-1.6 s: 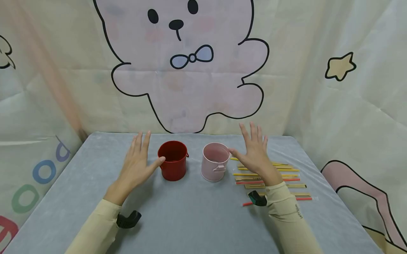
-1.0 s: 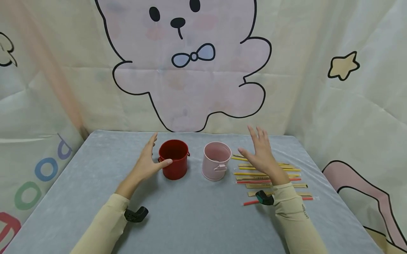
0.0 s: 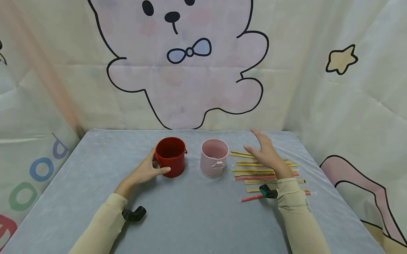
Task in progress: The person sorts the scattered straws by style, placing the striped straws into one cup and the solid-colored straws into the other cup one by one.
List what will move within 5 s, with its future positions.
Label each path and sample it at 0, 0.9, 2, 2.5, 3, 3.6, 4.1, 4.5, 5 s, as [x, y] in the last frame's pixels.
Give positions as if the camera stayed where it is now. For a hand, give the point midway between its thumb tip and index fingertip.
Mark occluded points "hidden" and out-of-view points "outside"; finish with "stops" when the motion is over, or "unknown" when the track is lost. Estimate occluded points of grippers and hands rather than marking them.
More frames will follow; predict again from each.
tan paper-wrapped straw with printed text: [258, 156] [258, 156] [258, 156] [259, 158] [261, 145] [258, 134] [259, 130] [262, 127] [263, 128]
right hand: [251, 138] [258, 155] [260, 157] [260, 158] [265, 146] [262, 135] [262, 133] stops

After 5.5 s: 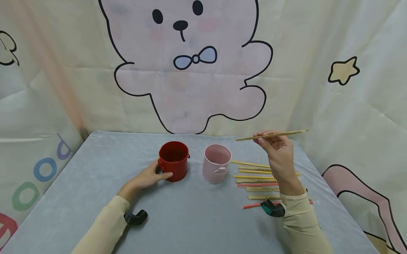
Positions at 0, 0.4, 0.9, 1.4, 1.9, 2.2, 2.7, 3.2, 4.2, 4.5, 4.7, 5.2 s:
tan paper-wrapped straw with printed text: [272, 135] [270, 134] [257, 126] [243, 120] [228, 127] [225, 128] [214, 134] [204, 139] [192, 147] [191, 149] [189, 152] [191, 153]
right hand: [263, 138] [261, 137] [251, 130] [236, 125] [224, 130] [221, 131] [212, 136] [204, 141] [188, 154] [186, 157] [187, 156] [196, 148]

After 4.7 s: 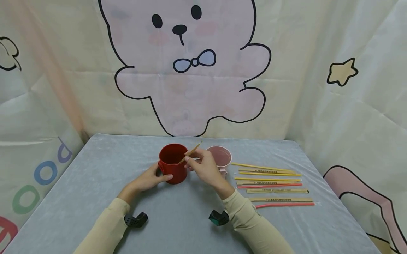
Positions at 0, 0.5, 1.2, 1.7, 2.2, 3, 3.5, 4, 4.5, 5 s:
right hand: [187, 157] [196, 149] [218, 144] [233, 142] [249, 143] [258, 154] [260, 165] [261, 170] stops

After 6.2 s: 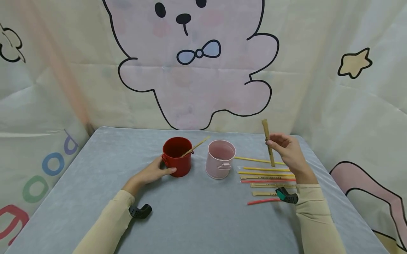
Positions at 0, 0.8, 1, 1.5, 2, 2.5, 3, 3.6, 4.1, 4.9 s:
tan paper-wrapped straw with printed text: [269, 143] [261, 144] [258, 144] [245, 139] [217, 135] [199, 135] [204, 129] [197, 131] [193, 133] [193, 137]
right hand: [271, 141] [263, 141] [261, 142] [248, 136] [220, 132] [203, 131] [206, 126] [200, 127] [194, 131] [197, 133]

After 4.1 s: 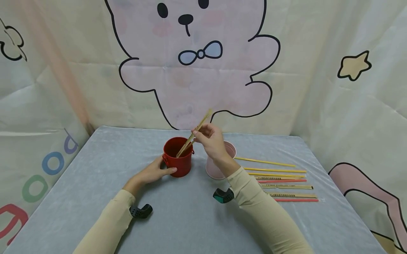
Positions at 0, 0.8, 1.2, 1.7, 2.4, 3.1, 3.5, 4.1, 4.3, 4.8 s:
right hand: [196, 132] [199, 134] [210, 132] [221, 132] [246, 144] [266, 161] [266, 172] [268, 178] stops

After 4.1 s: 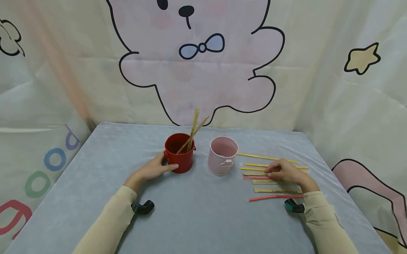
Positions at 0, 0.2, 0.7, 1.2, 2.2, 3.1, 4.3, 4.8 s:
tan paper-wrapped straw with printed text: [274, 174] [275, 176] [275, 174] [276, 168] [276, 153] [260, 141] [237, 124] [228, 125]
right hand: [270, 175] [270, 175] [270, 175] [274, 169] [278, 152] [261, 142] [238, 125] [233, 124]

